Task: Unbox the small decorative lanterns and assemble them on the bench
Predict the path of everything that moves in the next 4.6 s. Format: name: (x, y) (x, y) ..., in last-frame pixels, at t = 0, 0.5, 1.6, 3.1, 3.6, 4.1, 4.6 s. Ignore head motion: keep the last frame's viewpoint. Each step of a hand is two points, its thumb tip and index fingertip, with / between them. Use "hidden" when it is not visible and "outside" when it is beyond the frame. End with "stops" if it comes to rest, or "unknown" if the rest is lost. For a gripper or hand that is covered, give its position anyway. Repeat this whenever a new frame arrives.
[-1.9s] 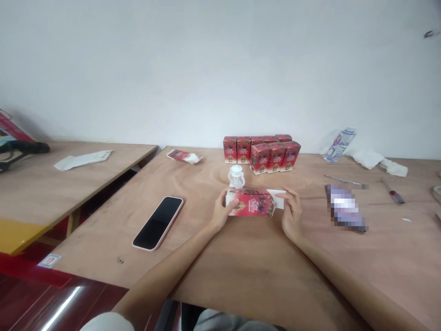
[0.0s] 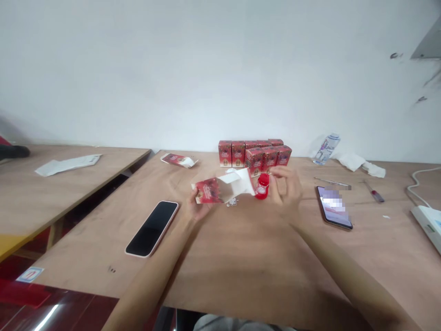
red printed lantern box: (216, 188) (232, 152) (250, 165) (251, 196) (242, 171) (171, 170) (174, 170)
left hand: (198, 183)/(212, 180) (238, 161)/(228, 128) (250, 181)/(250, 142) (238, 207)/(245, 184) (239, 177)/(241, 172) (167, 178)/(176, 171) (164, 178)/(162, 159)
right hand: (272, 180)/(270, 171) (238, 163)/(237, 159) (256, 168)/(248, 155) (269, 175)/(253, 158) (255, 174)/(251, 178) (272, 180)/(267, 163) (258, 184)/(256, 171)

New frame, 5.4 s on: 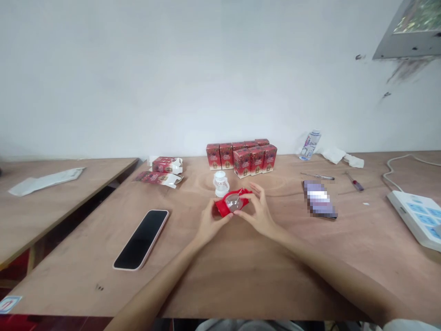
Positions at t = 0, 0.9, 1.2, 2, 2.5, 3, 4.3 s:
small red lantern: (232, 203) (232, 206) (235, 208) (234, 207) (232, 206) (236, 210) (220, 212)
thin wire lantern handle: (243, 196) (252, 197) (253, 198) (252, 199) (250, 199) (254, 201) hidden
left hand: (232, 214)/(225, 204) (227, 211)/(222, 205) (231, 214)/(225, 208) (230, 214)/(225, 209) (232, 217)/(223, 209) (234, 216)/(227, 213) (224, 215)/(219, 203)
right hand: (237, 211)/(240, 199) (253, 194)/(254, 198) (254, 194)/(255, 200) (251, 195)/(252, 200) (251, 196)/(252, 200) (249, 200)/(250, 202) (243, 200)/(240, 202)

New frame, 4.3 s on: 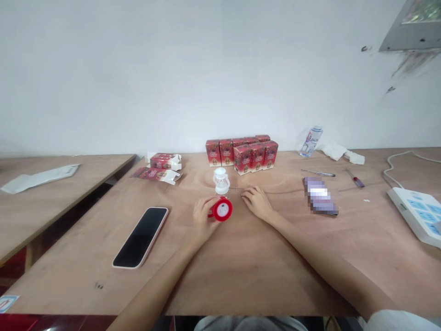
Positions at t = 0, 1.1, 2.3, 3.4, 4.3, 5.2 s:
small white battery cover: (223, 210) (230, 212) (229, 212) (228, 208) hidden (242, 192)
right hand: (244, 197)/(240, 199) (234, 209)/(234, 212) (231, 212)/(228, 211) (228, 213)/(229, 209) (243, 194)/(240, 196) (228, 208)/(230, 208)

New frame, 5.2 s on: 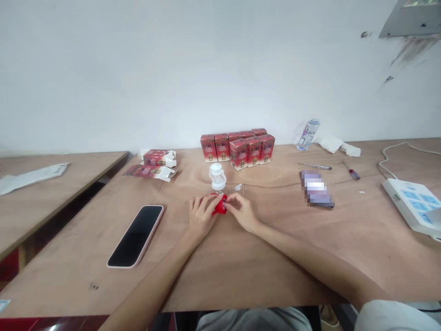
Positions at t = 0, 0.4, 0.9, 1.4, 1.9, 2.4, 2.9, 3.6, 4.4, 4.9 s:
small red lantern: (219, 204) (220, 204) (221, 203) (218, 199) (220, 201) (228, 182) (238, 169) (238, 167) (232, 170) (232, 170)
left hand: (219, 204)/(221, 196) (219, 204)/(221, 195) (218, 203)/(220, 193) (219, 200)/(214, 192) (218, 201)/(218, 190) (232, 189)/(242, 188) (247, 172)/(246, 175) (243, 176)/(249, 177) (230, 202)/(237, 197) (246, 205)/(254, 201)
right hand: (224, 204)/(227, 203) (226, 203)/(225, 204) (227, 203)/(226, 205) (236, 191)/(239, 196) (233, 194)/(231, 198) (232, 190)/(233, 199) (235, 218)/(238, 220) (257, 189)/(259, 189) (239, 185)/(235, 186) (239, 184)/(236, 186)

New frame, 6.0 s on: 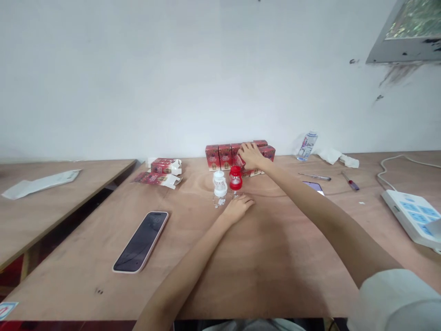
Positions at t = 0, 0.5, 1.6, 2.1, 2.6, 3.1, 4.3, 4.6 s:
red printed lantern box: (244, 161) (263, 156) (238, 206) (235, 199) (205, 185) (206, 193) (232, 214) (226, 215)
small red lantern: hidden hidden hidden (264, 195) (265, 183) (264, 189) stops
left hand: (249, 205)/(255, 204) (248, 209)/(240, 190) (226, 211)/(222, 201) (222, 210)/(217, 198) (187, 194)/(196, 191) (189, 195)/(201, 193) (236, 225)/(229, 203) (234, 226)/(238, 208)
right hand: (246, 164)/(241, 155) (277, 159)/(283, 143) (254, 208)/(251, 207) (270, 193)/(270, 194) (270, 171)/(271, 174) (269, 178)/(266, 174) (251, 216)/(256, 227) (245, 221)/(236, 208)

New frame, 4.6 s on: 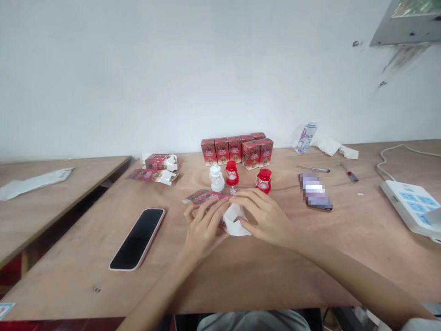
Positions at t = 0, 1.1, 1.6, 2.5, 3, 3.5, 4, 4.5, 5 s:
red printed lantern box: (220, 211) (205, 228) (152, 181) (136, 193) stops
small red lantern: (263, 181) (263, 181) (263, 181) (242, 199) (236, 207) (240, 216) (238, 214) stops
left hand: (229, 222)/(233, 203) (204, 235)/(219, 226) (154, 190)/(161, 178) (229, 215)/(226, 197) (233, 215)/(227, 205) (231, 216)/(229, 211) (228, 215)/(227, 210) (226, 213)/(225, 212) (225, 213)/(225, 213)
right hand: (241, 216)/(231, 204) (241, 237)/(229, 233) (265, 187)/(261, 173) (253, 197)/(251, 182) (245, 219)/(249, 218) (257, 199)/(257, 210) stops

